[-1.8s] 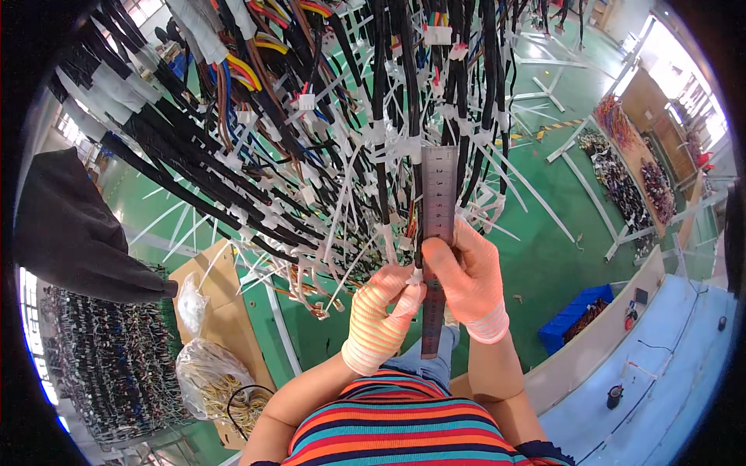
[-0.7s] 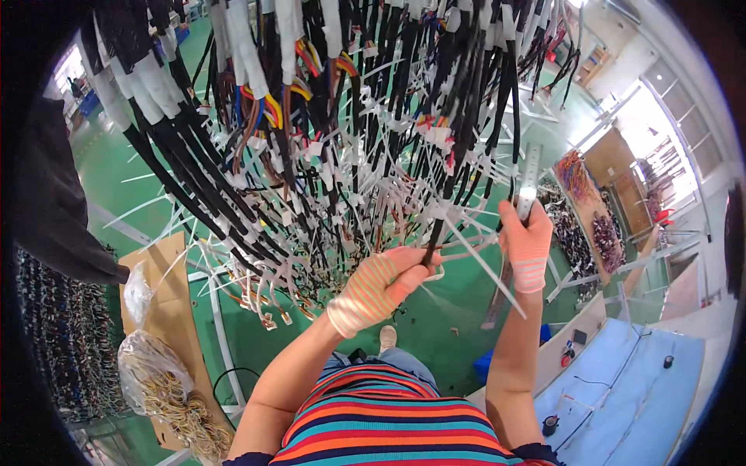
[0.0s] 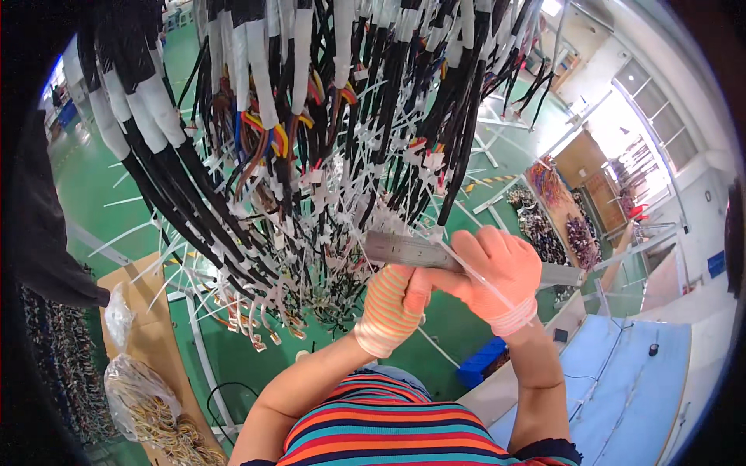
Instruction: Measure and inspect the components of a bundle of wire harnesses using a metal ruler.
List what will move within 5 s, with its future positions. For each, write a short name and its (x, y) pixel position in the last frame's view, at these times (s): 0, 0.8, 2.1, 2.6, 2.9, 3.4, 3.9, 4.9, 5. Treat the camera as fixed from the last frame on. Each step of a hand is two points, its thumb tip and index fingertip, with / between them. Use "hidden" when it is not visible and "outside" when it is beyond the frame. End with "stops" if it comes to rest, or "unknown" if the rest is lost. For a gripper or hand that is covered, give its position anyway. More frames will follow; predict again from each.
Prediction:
metal ruler: (466, 261) (456, 255) (445, 279) (462, 190) (444, 197) (506, 193) (513, 192) (438, 264) (437, 263)
black wire harness with white ties: (439, 231) (430, 233) (403, 248) (405, 217) (407, 220) (469, 218) (480, 212) hidden hidden
left hand: (426, 269)/(431, 283) (420, 272)/(432, 271) (400, 271)/(418, 276) (399, 250)/(404, 248) (409, 241)/(410, 238) (418, 238)/(424, 215) (406, 212)/(406, 196) (400, 293)/(410, 281) (400, 291)/(410, 281)
right hand: (436, 278)/(474, 262) (419, 281)/(461, 247) (419, 307)/(443, 246) (430, 207)/(426, 179) (419, 200)/(416, 203) (471, 187)/(468, 192) (487, 188)/(486, 184) (400, 292)/(442, 254) (399, 290)/(442, 253)

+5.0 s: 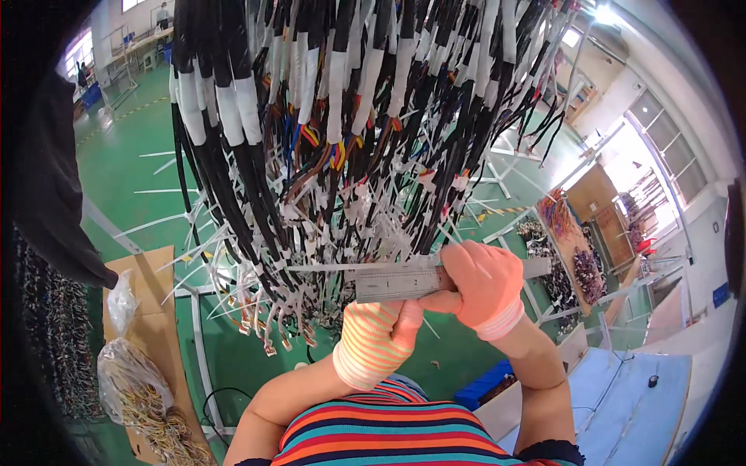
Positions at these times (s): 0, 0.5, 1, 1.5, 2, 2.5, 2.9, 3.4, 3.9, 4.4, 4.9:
metal ruler: (449, 278) (433, 289) (434, 293) (494, 263) (485, 238) (535, 231) (392, 246) (457, 309) (453, 277) (442, 287) (434, 281)
black wire harness with white ties: (420, 256) (415, 267) (420, 270) (421, 257) (443, 250) (504, 235) hidden hidden hidden hidden hidden
left hand: (413, 302)/(423, 294) (403, 306)/(409, 290) (391, 284)/(417, 305) (419, 298)/(420, 272) (438, 272)/(445, 281) (399, 217)/(396, 195) (422, 223)/(419, 195) (413, 271)/(421, 277) (415, 296)/(419, 276) (407, 288)/(418, 291) (405, 314)/(428, 297)
right hand: (412, 302)/(454, 270) (401, 324)/(432, 276) (409, 335)/(431, 271) (454, 270)/(454, 252) (447, 235)/(447, 233) (522, 223)/(525, 213) (386, 255)/(406, 209) (432, 317)/(451, 277) (417, 301)/(456, 263) (417, 323)/(439, 274) (417, 323)/(431, 258)

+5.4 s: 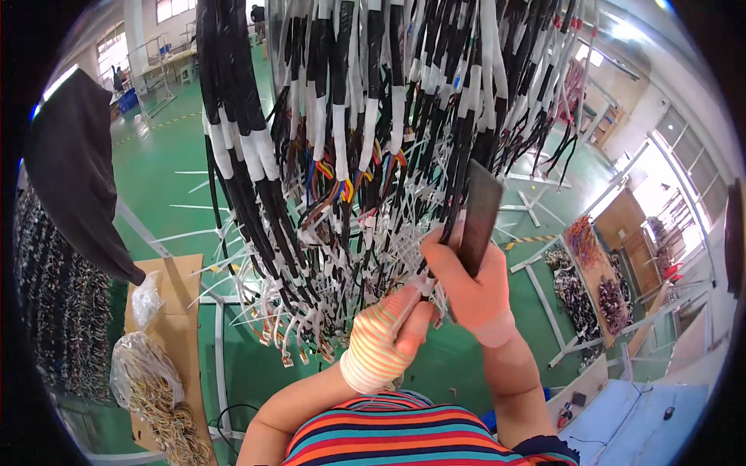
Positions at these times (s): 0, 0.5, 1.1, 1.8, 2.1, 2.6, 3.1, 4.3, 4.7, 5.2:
metal ruler: (471, 253) (473, 256) (470, 256) (461, 380) (420, 378) (381, 372) (381, 362) (377, 358) stops
black wire harness with white ties: (427, 280) (430, 272) (427, 270) (419, 272) (392, 260) (399, 266) (402, 269) (394, 267) stops
left hand: (422, 310)/(431, 287) (428, 283)/(439, 289) (417, 289)/(438, 302) (382, 389)/(394, 366) (352, 385)/(362, 365) (354, 383)/(358, 360) (354, 386)/(363, 367) stops
right hand: (430, 258)/(432, 245) (432, 254)/(433, 256) (430, 261)/(428, 262) (483, 367)/(449, 367) (426, 364)/(406, 361) (385, 352)/(376, 346) (385, 343)/(386, 317) (378, 343)/(383, 312) (380, 338)/(377, 312) (378, 341)/(373, 317)

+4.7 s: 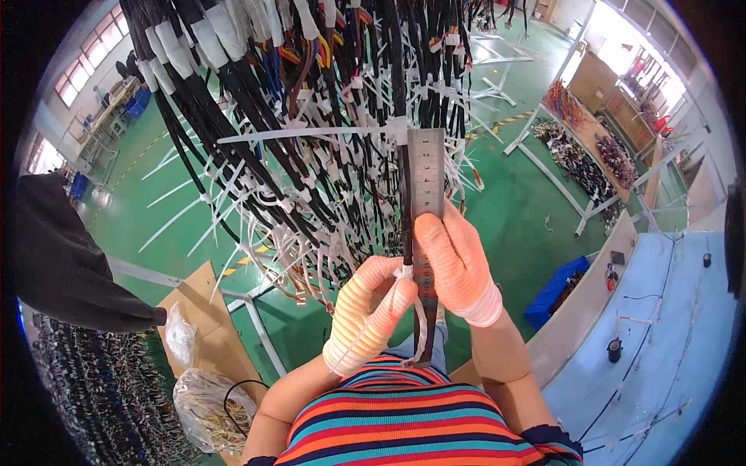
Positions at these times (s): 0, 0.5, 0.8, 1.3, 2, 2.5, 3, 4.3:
metal ruler: (427, 241) (426, 240) (425, 241) (425, 242) (423, 240) (493, 251) (475, 139) (482, 137)
black wire harness with white ties: (401, 142) (399, 141) (399, 143) (400, 142) (392, 139) (383, 142) (480, 104) hidden
left hand: (414, 288)/(413, 270) (412, 287)/(413, 270) (412, 288)/(413, 270) (413, 288)/(414, 271) (410, 287)/(410, 269) (405, 273)/(404, 257) (407, 189)/(410, 173) (415, 153)/(415, 138)
right hand: (423, 216)/(406, 196) (421, 222)/(404, 202) (420, 221)/(405, 202) (421, 220)/(406, 205) (418, 225)/(404, 206) (496, 235)/(464, 245) (466, 146)/(470, 122) (462, 116)/(459, 105)

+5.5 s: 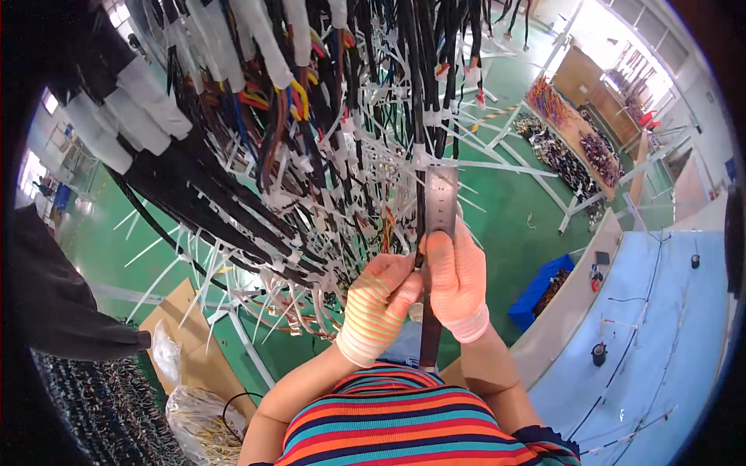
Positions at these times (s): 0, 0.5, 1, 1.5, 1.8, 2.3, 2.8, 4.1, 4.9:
metal ruler: (436, 259) (451, 256) (464, 246) (461, 246) (462, 245) (460, 241) (460, 245) (468, 242) (516, 206)
black wire harness with white ties: (421, 169) (439, 168) (457, 162) (463, 157) (462, 155) (454, 152) (447, 150) (437, 163) (458, 154)
left hand: (414, 281)/(418, 259) (436, 277)/(437, 254) (442, 279)/(452, 247) (437, 286)/(447, 251) (440, 280)/(446, 250) (439, 280)/(449, 255) (440, 283)/(443, 257) (435, 272)/(435, 255) (460, 222)/(452, 198)
right hand: (432, 240)/(426, 231) (437, 249)/(442, 228) (458, 222)/(466, 219) (457, 219)/(468, 206) (460, 218)/(470, 200) (462, 203)/(459, 200) (460, 198)/(450, 205) (456, 229)/(459, 212) (464, 202)/(493, 188)

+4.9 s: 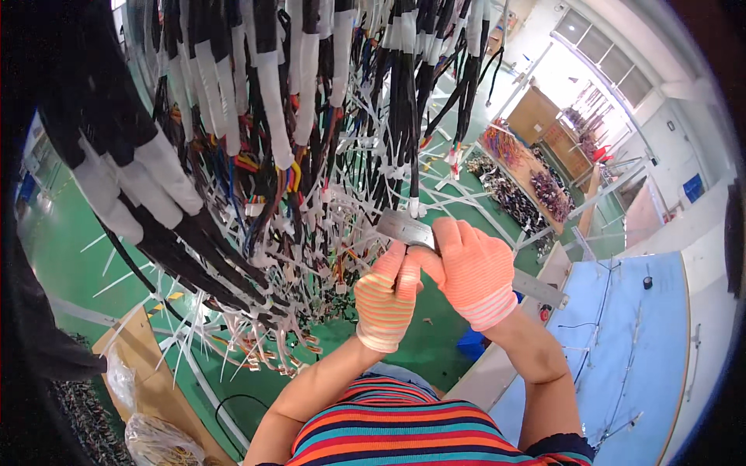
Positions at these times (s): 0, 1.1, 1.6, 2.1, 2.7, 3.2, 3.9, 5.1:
metal ruler: (466, 256) (450, 246) (441, 229) (460, 198) (418, 253) (469, 238) (447, 223) (434, 219)
black wire harness with white ties: (414, 207) (407, 213) (405, 210) (441, 178) hidden hidden hidden hidden
black wire harness with white ties: hidden hidden hidden hidden (358, 214) (409, 206) (401, 211) (401, 215)
left hand: (413, 269)/(406, 247) (404, 255)/(405, 253) (406, 258)/(408, 254) (346, 211)/(341, 189) (362, 242)/(351, 225) (404, 242)/(405, 257) (405, 247)/(406, 239) (397, 262)/(413, 256)
right hand: (418, 252)/(446, 240) (406, 258)/(433, 241) (403, 255)/(428, 219) (434, 195)/(440, 196) (399, 285)/(414, 249) (412, 254)/(444, 228) (407, 254)/(433, 220) (399, 263)/(420, 216)

